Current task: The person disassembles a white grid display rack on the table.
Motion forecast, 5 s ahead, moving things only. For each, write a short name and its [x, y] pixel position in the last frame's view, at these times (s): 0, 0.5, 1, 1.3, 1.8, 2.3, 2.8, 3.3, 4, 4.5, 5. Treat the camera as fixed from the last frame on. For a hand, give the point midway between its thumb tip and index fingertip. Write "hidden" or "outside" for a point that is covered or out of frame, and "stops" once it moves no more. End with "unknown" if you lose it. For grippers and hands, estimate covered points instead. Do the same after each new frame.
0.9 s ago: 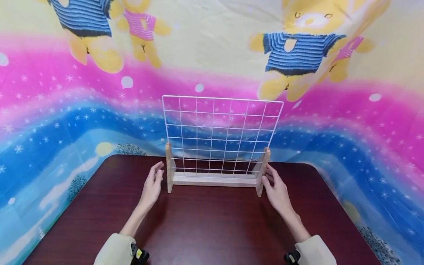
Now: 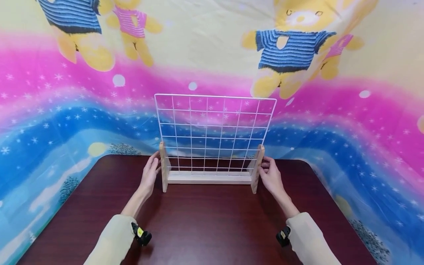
left hand: [159, 155] [160, 145] [159, 136] [162, 137] [167, 139] stops
right hand: [264, 162] [262, 162] [261, 163] [261, 163] [261, 164] [263, 165] [249, 163] [237, 162] [246, 158] [244, 154] [241, 153]

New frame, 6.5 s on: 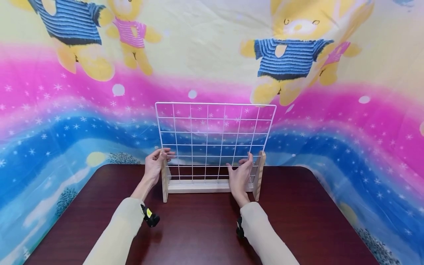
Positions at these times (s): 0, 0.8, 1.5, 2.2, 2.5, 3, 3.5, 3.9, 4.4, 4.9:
white wire grid panel: [214, 145] [214, 145] [214, 144] [216, 131] [215, 132] [216, 128] [217, 125] [215, 122] stops
right hand: [240, 157] [239, 157] [240, 155] [242, 145] [243, 145] [244, 143] [244, 141] [244, 137] stops

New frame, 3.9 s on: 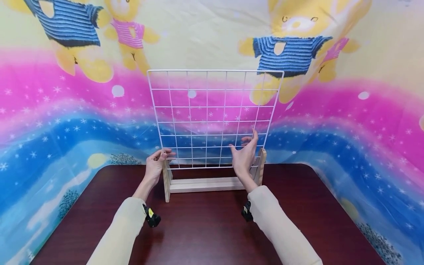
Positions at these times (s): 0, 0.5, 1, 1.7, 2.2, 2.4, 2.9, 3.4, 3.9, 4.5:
white wire grid panel: [215, 121] [214, 122] [215, 120] [213, 114] [214, 111] [215, 111] [216, 104] [214, 100] [215, 97] [217, 95]
right hand: [244, 136] [244, 136] [244, 134] [244, 129] [245, 126] [245, 126] [246, 120] [246, 116] [247, 114] [249, 113]

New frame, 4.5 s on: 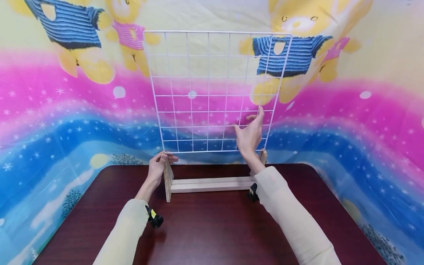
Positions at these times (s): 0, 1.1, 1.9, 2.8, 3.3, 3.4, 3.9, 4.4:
white wire grid panel: [217, 96] [223, 94] [226, 104] [233, 122] [238, 129] [239, 129] [242, 135] [246, 138]
left hand: [172, 153] [171, 153] [172, 154] [171, 154] [171, 154] [171, 155] [168, 158] [164, 160]
right hand: [249, 113] [254, 114] [257, 123] [262, 139] [267, 145] [267, 146] [274, 150] [275, 153]

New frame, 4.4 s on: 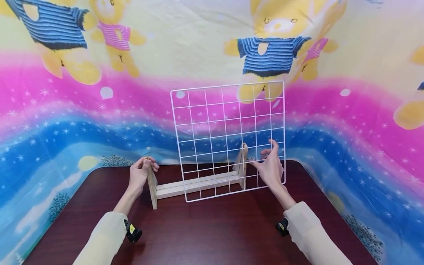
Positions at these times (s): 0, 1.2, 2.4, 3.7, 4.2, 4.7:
white wire grid panel: [234, 136] [245, 143] [251, 157] [248, 172] [248, 176] [250, 181]
wooden rack base: [199, 184] [194, 187] [185, 191] [176, 194] [169, 198] [164, 200]
left hand: [154, 160] [148, 166] [138, 176] [126, 186] [118, 192] [111, 197]
right hand: [262, 149] [274, 155] [281, 163] [279, 170] stops

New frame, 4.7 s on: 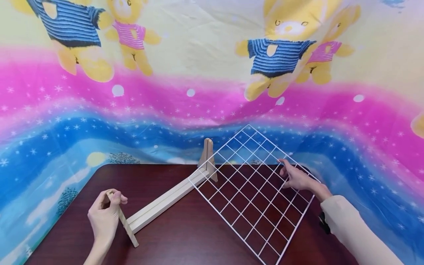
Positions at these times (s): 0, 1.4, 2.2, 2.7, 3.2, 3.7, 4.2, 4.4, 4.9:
white wire grid panel: [256, 181] [246, 195] [244, 202] stops
wooden rack base: [172, 197] [162, 196] stops
left hand: [121, 192] [103, 200] [103, 203] [105, 205] [106, 205] [111, 205] [114, 205] [116, 205] [116, 207]
right hand: [283, 174] [263, 179] [260, 187] [261, 187] [262, 187] [257, 197] [250, 221] [252, 221] [254, 221]

